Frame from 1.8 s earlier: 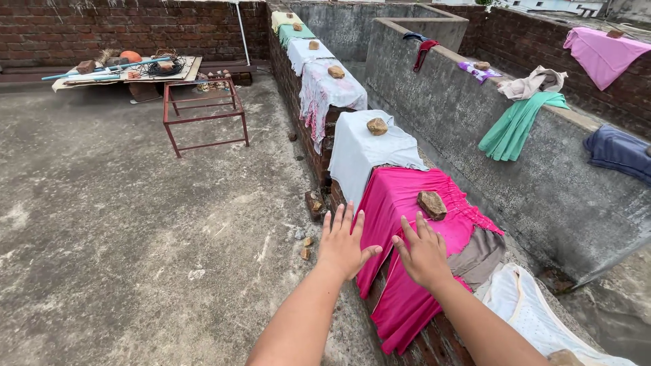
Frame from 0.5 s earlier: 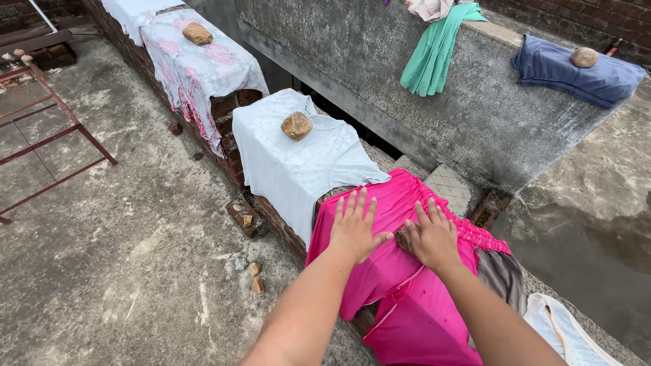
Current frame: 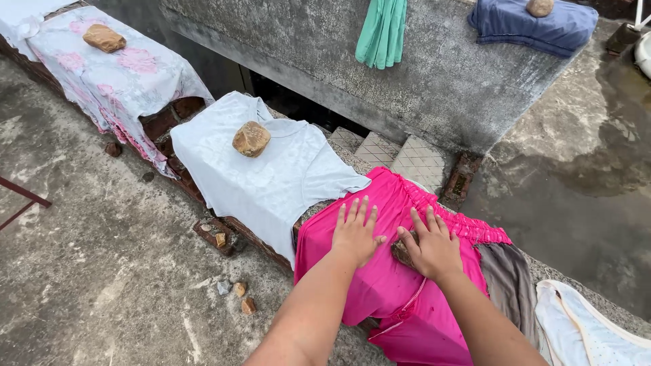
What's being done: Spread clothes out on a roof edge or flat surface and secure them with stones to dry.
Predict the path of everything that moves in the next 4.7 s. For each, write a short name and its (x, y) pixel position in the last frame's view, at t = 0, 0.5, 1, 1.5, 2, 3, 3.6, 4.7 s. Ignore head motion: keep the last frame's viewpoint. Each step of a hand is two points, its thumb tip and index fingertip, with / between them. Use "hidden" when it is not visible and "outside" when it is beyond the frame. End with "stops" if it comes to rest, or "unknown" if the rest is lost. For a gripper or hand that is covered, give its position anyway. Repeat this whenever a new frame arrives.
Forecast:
dark brown flat stone: (402, 251) (402, 251) (413, 237) (421, 248) (446, 252) (558, 283) (570, 307) (570, 307)
left hand: (385, 237)/(374, 205) (377, 233)/(382, 206) (380, 236)/(394, 215) (393, 245)/(397, 213) (382, 276)/(403, 215) (433, 304)/(458, 232) (442, 305)/(433, 227) (446, 305)/(434, 226)
right hand: (400, 232)/(414, 209) (400, 222)/(430, 210) (424, 218)/(443, 236) (409, 263)/(437, 222) (433, 251)/(467, 241) (535, 281)/(596, 280) (512, 277)/(538, 256) (499, 260)/(527, 254)

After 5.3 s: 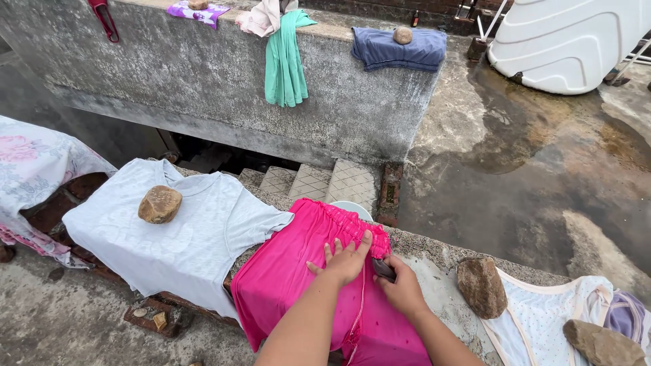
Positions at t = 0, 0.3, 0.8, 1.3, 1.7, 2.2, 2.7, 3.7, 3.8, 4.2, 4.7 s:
bright pink shorts with a grey patch: (325, 290) (311, 289) (315, 294) (246, 308) (200, 364) outside outside outside outside outside outside
left hand: (371, 235)/(350, 241) (354, 246)/(338, 235) (300, 238)/(312, 228) (156, 276)/(163, 266) (43, 328)/(64, 306) (37, 344)/(38, 342) outside (39, 322)/(51, 322) (43, 316)/(50, 322) (110, 333)/(89, 316) (157, 283)/(115, 238)
right hand: (375, 278)/(380, 270) (351, 288)/(344, 272) (340, 270)/(328, 257) (299, 236)/(299, 236) (280, 287)/(271, 271) (272, 288)/(292, 277) (338, 295)/(337, 269) outside outside (353, 365)/(359, 344) (433, 317)/(445, 301)

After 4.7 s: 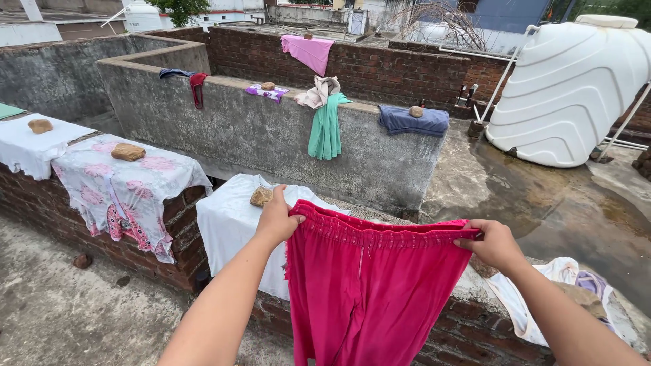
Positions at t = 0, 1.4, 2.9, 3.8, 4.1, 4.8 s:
bright pink shorts with a grey patch: (366, 287) (422, 235) (401, 265) (399, 272) (399, 274) (395, 267)
left hand: (303, 217)/(285, 191) (382, 184)/(383, 168) (377, 261)/(367, 244) (321, 259)/(319, 256) (322, 258)/(318, 249) (427, 263)/(418, 257)
right hand: (456, 243)/(462, 238) (484, 200)/(487, 185) (432, 274)/(436, 257) (423, 293)/(423, 274) (430, 295)/(428, 279) (485, 268)/(501, 248)

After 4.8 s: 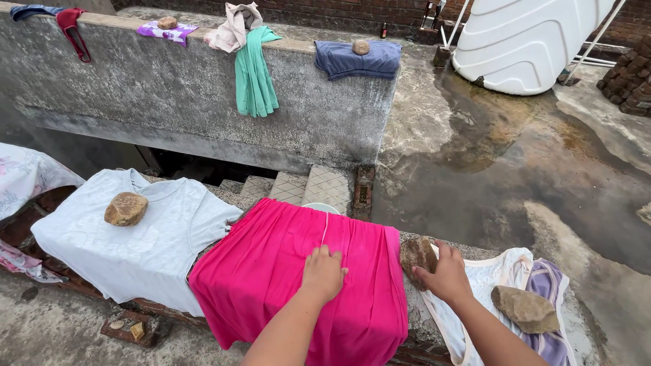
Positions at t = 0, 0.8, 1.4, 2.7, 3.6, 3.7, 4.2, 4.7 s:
bright pink shorts with a grey patch: (305, 280) (293, 273) (287, 277) (309, 258) stops
dark brown flat stone: (417, 260) (430, 251) (435, 252) (314, 247) (337, 238) (339, 237) (339, 237) hidden
left hand: (345, 270)/(336, 260) (405, 238)/(386, 230) (414, 236)/(412, 236) (347, 302)/(303, 262) (284, 291)/(261, 247) (257, 292)/(231, 250) (141, 285)/(113, 248) (133, 260)/(106, 233)
right hand: (416, 270)/(437, 241) (425, 249)/(440, 228) (430, 246)/(440, 228) (316, 254)/(318, 221) (299, 242)/(296, 210) (280, 238)/(278, 207) (170, 247)/(162, 214) (148, 227)/(142, 201)

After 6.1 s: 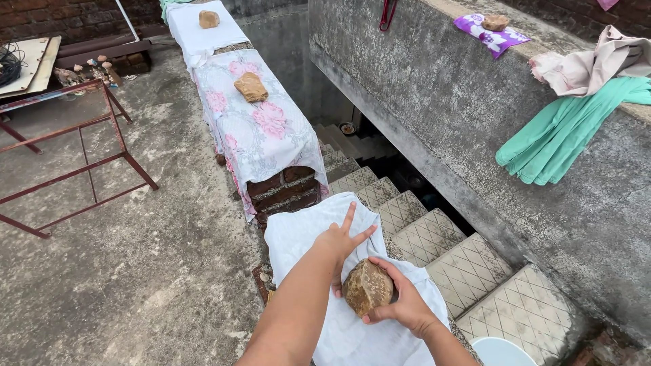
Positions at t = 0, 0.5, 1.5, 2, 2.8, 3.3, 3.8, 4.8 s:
pale blue-white T-shirt: (356, 285) (356, 285) (338, 307) (341, 345) (117, 356) outside outside outside
chunky rounded tan stone: (367, 288) (377, 283) (360, 225) (363, 235) stops
left hand: (329, 298)/(375, 227) (337, 287)/(360, 210) (297, 264)/(309, 249) (302, 290)/(324, 268) outside outside outside outside
right hand: (367, 321)/(368, 258) (385, 308)/(380, 260) (346, 231)/(375, 215) (358, 274)/(386, 248) (246, 258)/(241, 244) (211, 260)/(199, 246) (175, 279)/(173, 263) (164, 281)/(177, 258)

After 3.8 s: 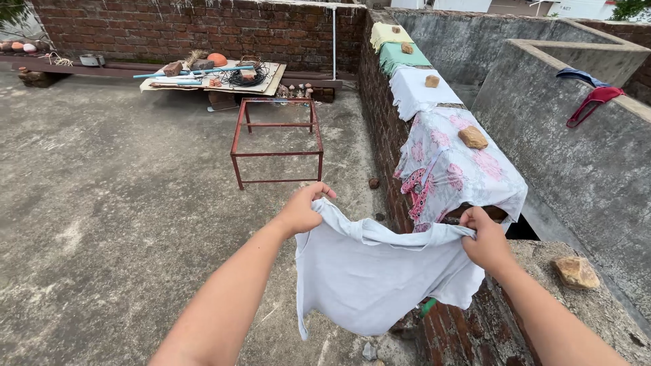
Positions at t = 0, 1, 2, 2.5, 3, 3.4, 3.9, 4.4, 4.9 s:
pale blue-white T-shirt: (376, 274) (381, 277) (543, 305) outside outside outside outside outside (630, 324)
chunky rounded tan stone: (576, 271) (576, 271) (576, 271) hidden hidden hidden hidden outside outside
left hand: (318, 215)/(332, 198) (352, 229)/(335, 219) (477, 180)/(474, 165) (621, 222)/(604, 198) (629, 242)/(618, 215) (622, 238)/(608, 207) (613, 243)/(596, 211) (583, 245)/(592, 202) (646, 364)/outside
right hand: (464, 237)/(467, 226) (449, 236)/(457, 226) outside/(635, 358) outside outside (595, 294)/(586, 278) (587, 302)/(576, 285) outside outside

